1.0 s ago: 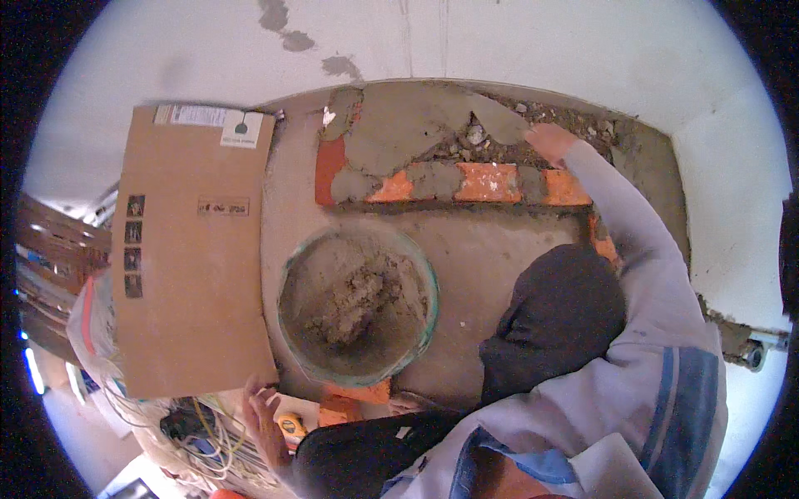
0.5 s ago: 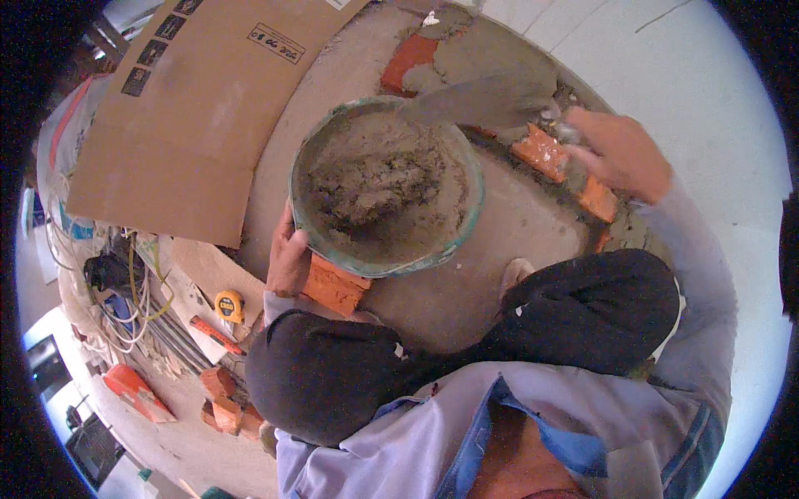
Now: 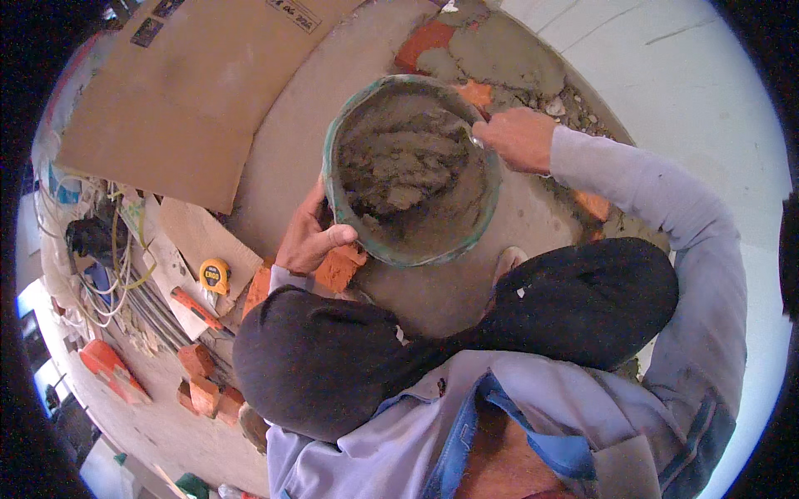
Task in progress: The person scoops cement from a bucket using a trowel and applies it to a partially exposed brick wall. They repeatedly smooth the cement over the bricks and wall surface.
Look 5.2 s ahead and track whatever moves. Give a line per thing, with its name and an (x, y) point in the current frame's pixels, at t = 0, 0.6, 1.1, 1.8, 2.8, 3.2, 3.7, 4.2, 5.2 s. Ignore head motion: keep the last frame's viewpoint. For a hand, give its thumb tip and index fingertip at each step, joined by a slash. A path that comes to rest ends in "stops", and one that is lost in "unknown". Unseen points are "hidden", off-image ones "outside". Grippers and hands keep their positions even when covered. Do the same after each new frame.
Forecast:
metal trowel: (447, 122) (465, 195) (479, 192) (613, 103) (608, 131) (446, 80) (504, 107) (473, 171) (481, 169)
green cement bucket: (412, 171) (441, 172) (446, 167) (338, 193) (417, 160) (438, 153) (456, 162) (453, 163) (429, 152)
left hand: (360, 236)/(349, 166) (405, 242)/(384, 158) (402, 221)/(383, 163) (269, 234)/(263, 224) (325, 173)/(332, 160) (381, 126)/(394, 115) (413, 136)/(415, 111) (407, 156)/(411, 122) (287, 162)/(333, 145)
right hand: (504, 147)/(495, 136) (514, 224)/(511, 212) (548, 231)/(549, 220) (618, 151)/(621, 142) (637, 186)/(641, 167) (519, 116)/(502, 88) (557, 156)/(558, 145) (527, 217)/(523, 206) (550, 218)/(542, 203)

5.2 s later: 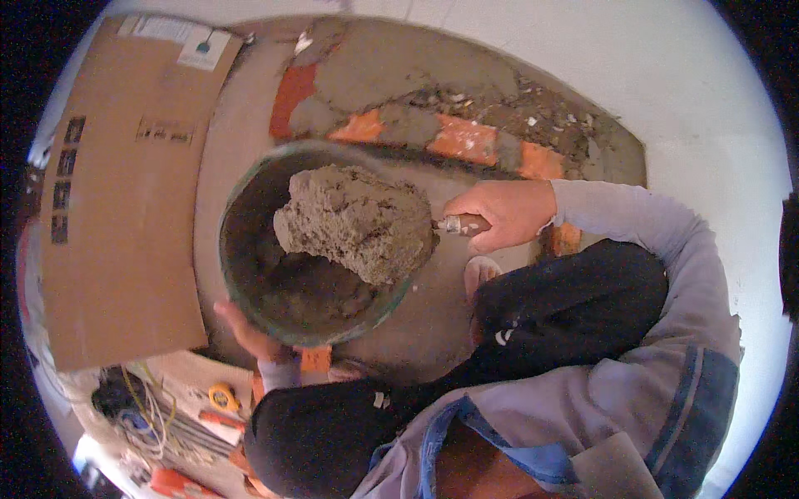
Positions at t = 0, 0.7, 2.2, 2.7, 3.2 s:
metal trowel: (390, 226) (503, 73) (517, 118) (371, 139) (354, 177)
green cement bucket: (318, 246) (318, 246) (318, 246) (338, 233) (372, 237)
left hand: (218, 304)/(248, 265) (212, 328)/(236, 298) (209, 306)/(233, 277) (236, 192)/(273, 186) (288, 166)/(326, 167)
right hand: (483, 246)/(471, 230) (522, 121)/(526, 123) (542, 143)/(543, 145) (464, 164)/(448, 137) (445, 198)/(431, 170)

